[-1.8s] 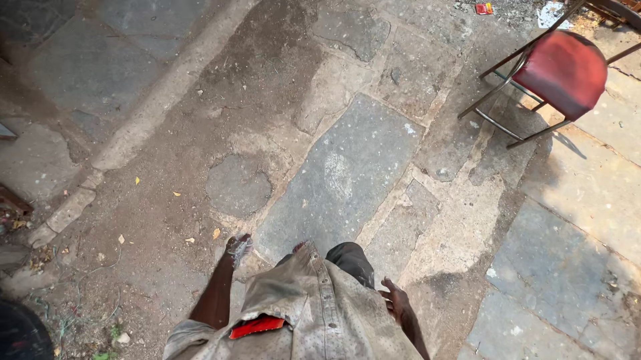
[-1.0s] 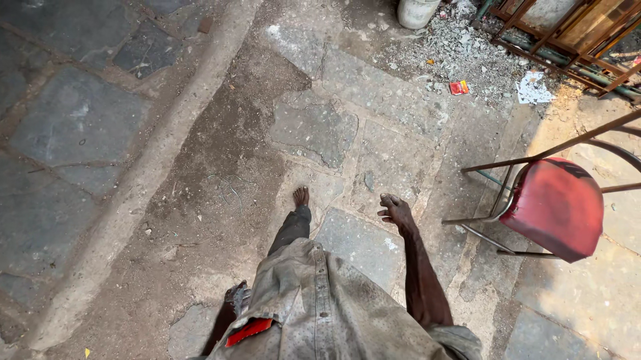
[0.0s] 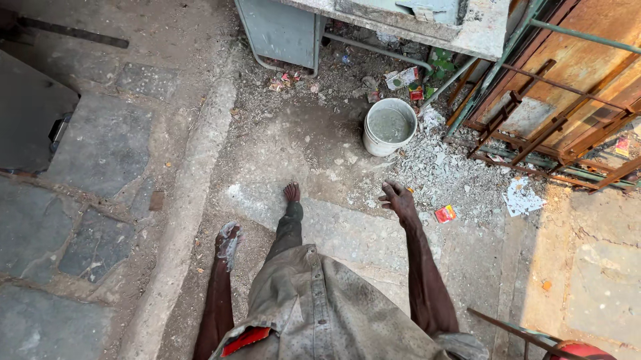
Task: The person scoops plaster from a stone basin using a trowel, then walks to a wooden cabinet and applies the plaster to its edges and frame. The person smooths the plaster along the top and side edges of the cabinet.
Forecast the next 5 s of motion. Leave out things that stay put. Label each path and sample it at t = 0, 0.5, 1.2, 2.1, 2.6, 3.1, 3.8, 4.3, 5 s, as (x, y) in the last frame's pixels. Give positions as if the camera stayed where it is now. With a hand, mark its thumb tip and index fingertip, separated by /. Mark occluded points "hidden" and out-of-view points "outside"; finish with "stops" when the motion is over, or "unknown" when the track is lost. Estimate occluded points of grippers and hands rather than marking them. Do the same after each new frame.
T-shaped putty scraper: (423, 10) (423, 10) (422, 33) outside outside outside outside outside outside
left hand: (241, 216)/(238, 214) (291, 79)/(284, 77) (339, 30)/(326, 32) (342, 43)/(333, 43) stops
right hand: (384, 184)/(385, 180) (413, 73)/(424, 70) (407, 72)/(420, 69) outside outside (415, 1)/(422, 6) outside/(398, 3) outside (390, 22)/(399, 21)

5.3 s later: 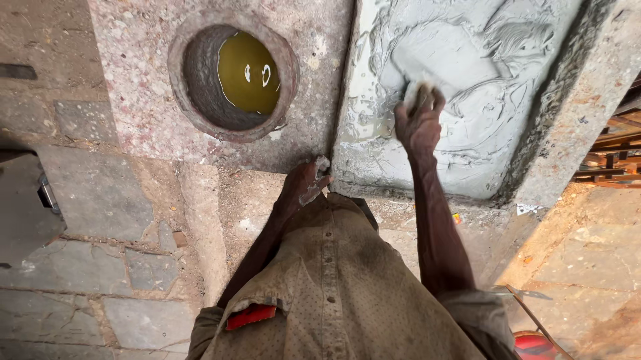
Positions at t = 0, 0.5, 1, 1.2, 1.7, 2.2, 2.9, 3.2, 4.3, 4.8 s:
T-shaped putty scraper: (417, 85) (400, 104) (413, 101) (461, 104) (422, 123) (425, 130) (460, 156) (439, 79) (499, 144) (431, 125)
lump of grey plaster: hidden hidden hidden (472, 72) (418, 106) (408, 87) (388, 112) (339, 128) (397, 125) (408, 84)
left hand: (337, 176)/(329, 157) (336, 178)/(328, 158) (336, 170)/(322, 152) (335, 151)/(334, 143) (411, 47)/(451, 77) (358, 39)/(431, 18) (360, 67)/(414, 63) (318, 91)/(355, 86) (395, 74)/(437, 87) (366, 41)/(426, 24)
right hand: (397, 97)/(428, 78) (388, 111)/(410, 96) (407, 115)/(422, 98) (460, 128)/(462, 99) (415, 174)/(437, 125) (418, 168)/(432, 126) (463, 176)/(449, 166) (430, 104)/(449, 81) (497, 182)/(490, 131) (429, 169)/(442, 131)

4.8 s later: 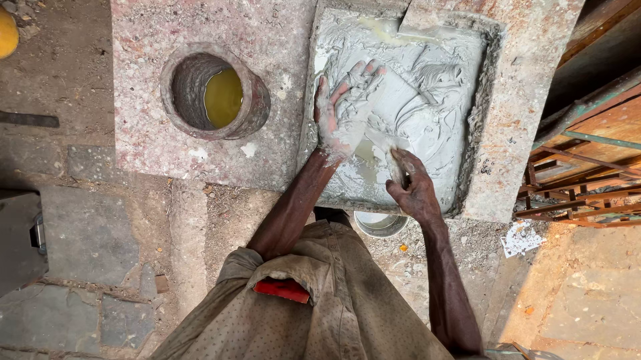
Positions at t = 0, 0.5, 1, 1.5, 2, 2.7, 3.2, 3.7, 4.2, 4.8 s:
T-shaped putty scraper: (385, 147) (374, 151) (397, 170) (401, 178) (355, 204) outside outside outside outside outside
lump of grey plaster: (356, 108) (368, 117) (385, 143) (393, 145) (364, 183) (375, 321) outside outside outside outside
left hand: (318, 74)/(364, 64) (374, 69)/(385, 79) (367, 96)/(357, 111) (344, 54)/(384, 77) (354, 142)/(389, 157) (408, 304)/(416, 336) outside outside outside outside
right hand: (387, 185)/(395, 151) (394, 160)/(377, 141) (420, 180)/(388, 159) (423, 204)/(390, 166) (328, 246)/(355, 217) outside outside outside outside outside

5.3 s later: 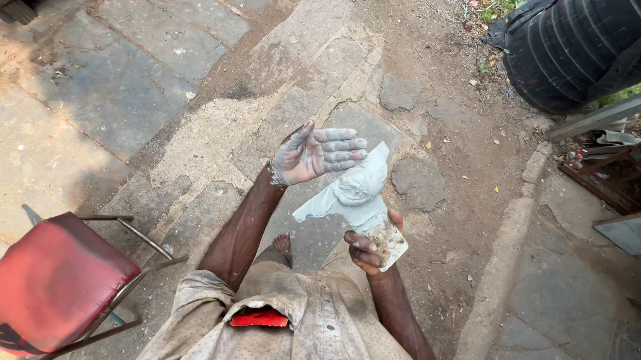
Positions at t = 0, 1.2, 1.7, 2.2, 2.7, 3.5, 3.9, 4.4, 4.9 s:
T-shaped putty scraper: (361, 205) outside outside outside outside outside outside outside outside
lump of grey plaster: (358, 185) outside outside outside outside outside outside outside outside
left hand: (307, 116)/(355, 128) outside outside outside outside outside outside outside outside
right hand: (398, 212)/(357, 206) outside outside outside outside outside outside outside outside

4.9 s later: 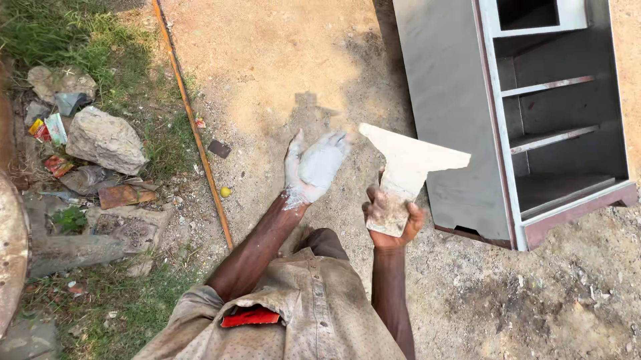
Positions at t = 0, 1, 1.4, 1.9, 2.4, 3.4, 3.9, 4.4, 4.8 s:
T-shaped putty scraper: (407, 170) outside outside outside outside outside outside outside outside
lump of grey plaster: (320, 163) outside outside outside outside outside outside outside outside
left hand: (300, 131)/(338, 128) outside outside outside outside outside outside outside outside
right hand: (407, 208)/(393, 171) outside outside outside outside outside outside outside outside

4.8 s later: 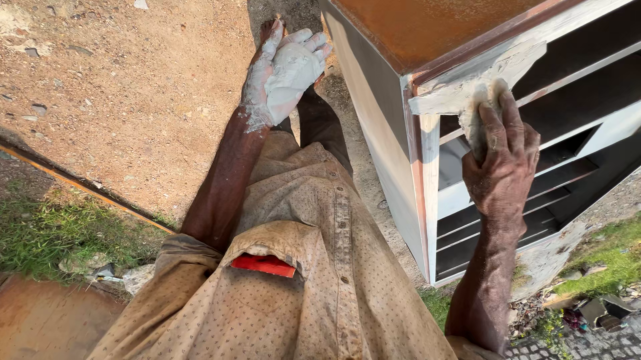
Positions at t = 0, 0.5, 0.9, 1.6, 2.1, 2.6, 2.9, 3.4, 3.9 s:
T-shaped putty scraper: (479, 92) (461, 98) (458, 98) (457, 99) (492, 134) (497, 78) (514, 93) (534, 90) (499, 85)
lump of grey plaster: (291, 75) (277, 71) (272, 69) (271, 66) (285, 64) (257, 71) (274, 68) (276, 68) (261, 69)
left hand: (270, 41)/(305, 28) (255, 27)/(292, 29) (248, 27)/(285, 25) (244, 24)/(281, 22) (260, 19)/(300, 17) (234, 22)/(274, 26) (251, 20)/(289, 26) (252, 20)/(290, 22) (235, 27)/(273, 25)
right hand: (479, 151)/(487, 112) (476, 157)/(474, 110) (469, 159)/(467, 116) (472, 152)/(469, 108) (488, 170)/(501, 141) (485, 130)/(500, 89) (497, 147)/(518, 107) (521, 146)/(539, 105) (515, 136)/(513, 90)

